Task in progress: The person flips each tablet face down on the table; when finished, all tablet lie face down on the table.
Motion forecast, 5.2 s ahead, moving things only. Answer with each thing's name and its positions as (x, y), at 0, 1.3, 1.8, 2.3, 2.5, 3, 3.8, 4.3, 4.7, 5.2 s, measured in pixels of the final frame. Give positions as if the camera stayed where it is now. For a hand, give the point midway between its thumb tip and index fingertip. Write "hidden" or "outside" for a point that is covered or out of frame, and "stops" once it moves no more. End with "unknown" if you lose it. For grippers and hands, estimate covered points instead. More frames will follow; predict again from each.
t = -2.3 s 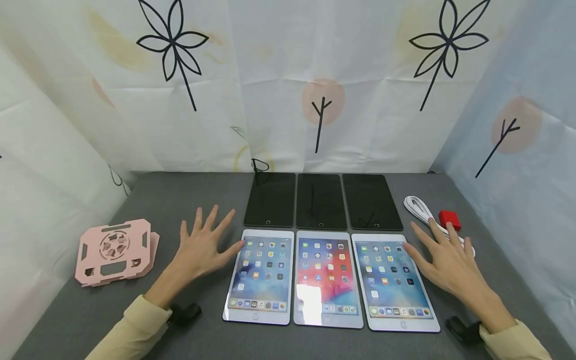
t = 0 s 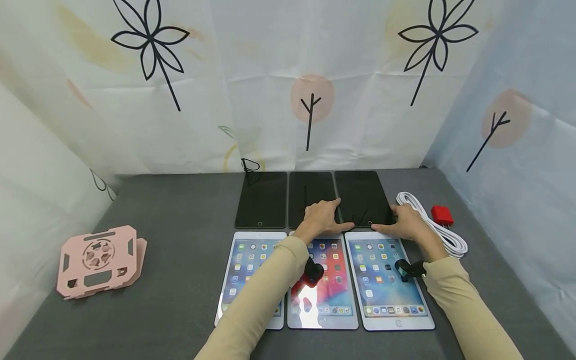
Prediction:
space gray tablet with black screen: (363, 198) (365, 190) (367, 186) (367, 185) (366, 184) (361, 184) (343, 185) (341, 187) (343, 188) (354, 192)
left hand: (346, 212) (347, 214) (355, 216) (362, 217) (361, 212) (361, 191) (345, 191) (341, 193) (332, 191) (340, 196)
right hand: (381, 217) (382, 201) (383, 196) (381, 195) (378, 195) (370, 197) (352, 215) (353, 218) (358, 216) (375, 212)

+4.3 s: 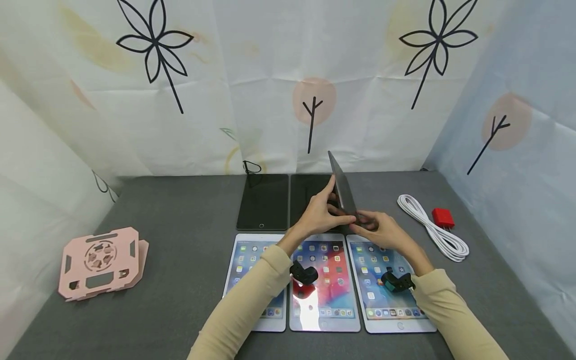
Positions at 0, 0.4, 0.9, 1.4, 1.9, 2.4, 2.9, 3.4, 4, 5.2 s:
space gray tablet with black screen: (343, 189) (345, 191) (356, 194) (367, 198) stops
left hand: (342, 195) (334, 193) (342, 199) (351, 209) (351, 215) (350, 215) (354, 219) (353, 220) (351, 214) (287, 213)
right hand: (355, 220) (359, 218) (376, 214) (390, 214) (388, 218) (386, 219) (385, 219) (385, 220) (370, 217) (331, 220)

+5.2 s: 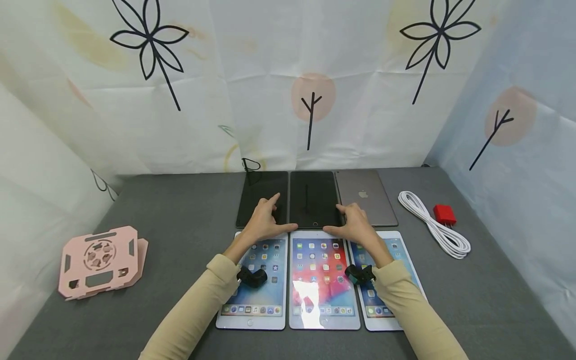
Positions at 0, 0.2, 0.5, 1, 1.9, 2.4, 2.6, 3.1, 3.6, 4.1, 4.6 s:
space gray tablet with black screen: (314, 199) (314, 199) (314, 199) (314, 199) (314, 194) (319, 192) (322, 193) (327, 190) (333, 187) (337, 185) (338, 185)
left hand: (286, 210) (289, 211) (293, 214) (294, 214) (295, 214) (301, 216) (304, 216) (309, 215) (317, 213) (324, 211) (327, 209)
right hand: (331, 217) (332, 217) (332, 216) (332, 216) (331, 207) (334, 205) (337, 206) (343, 203) (348, 198) (350, 194) (349, 192)

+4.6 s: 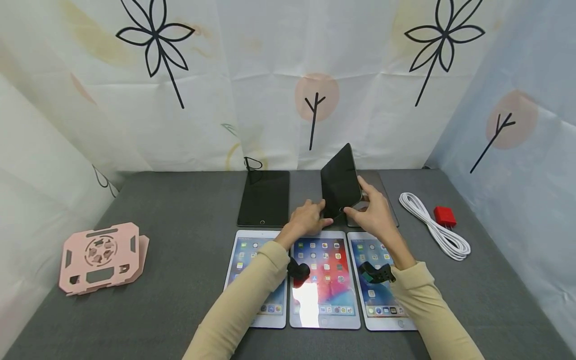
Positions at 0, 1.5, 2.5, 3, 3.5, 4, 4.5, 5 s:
space gray tablet with black screen: (340, 185) (334, 180) (328, 179) (323, 180) (316, 185) (314, 188) stops
left hand: (328, 209) (329, 190) (330, 188) (323, 187) (311, 189) (303, 192) (298, 192) (296, 200)
right hand: (351, 192) (337, 188) (330, 200) (326, 207) (325, 210) (325, 213) (331, 213) (334, 212)

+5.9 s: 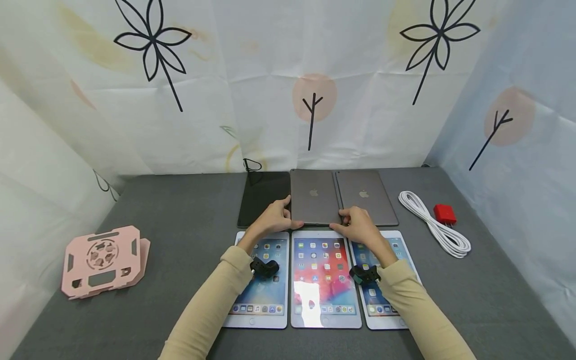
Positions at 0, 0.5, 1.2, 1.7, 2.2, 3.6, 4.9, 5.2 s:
left hand: (295, 208) (296, 212) (298, 215) (295, 213) (266, 208) (245, 214) stops
right hand: (335, 219) (335, 219) (335, 220) (326, 214) (300, 212) (281, 218) (279, 209) (280, 209)

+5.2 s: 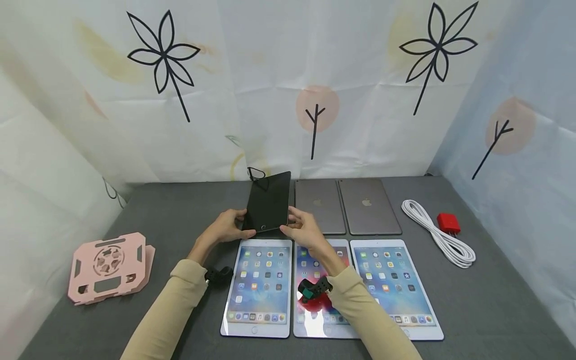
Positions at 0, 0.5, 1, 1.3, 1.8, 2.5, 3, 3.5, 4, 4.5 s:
space gray tablet with black screen: (268, 202) (274, 199) (284, 198) (288, 196) (290, 194) (291, 192) (287, 191) (277, 194) (268, 199) (269, 204)
left hand: (249, 221) (257, 221) (270, 222) (277, 222) (282, 222) (287, 222) (281, 191) (270, 198) (247, 202) (247, 215)
right hand: (284, 217) (288, 210) (293, 204) (294, 202) (293, 201) (289, 200) (284, 206) (282, 223) (285, 222) (288, 222)

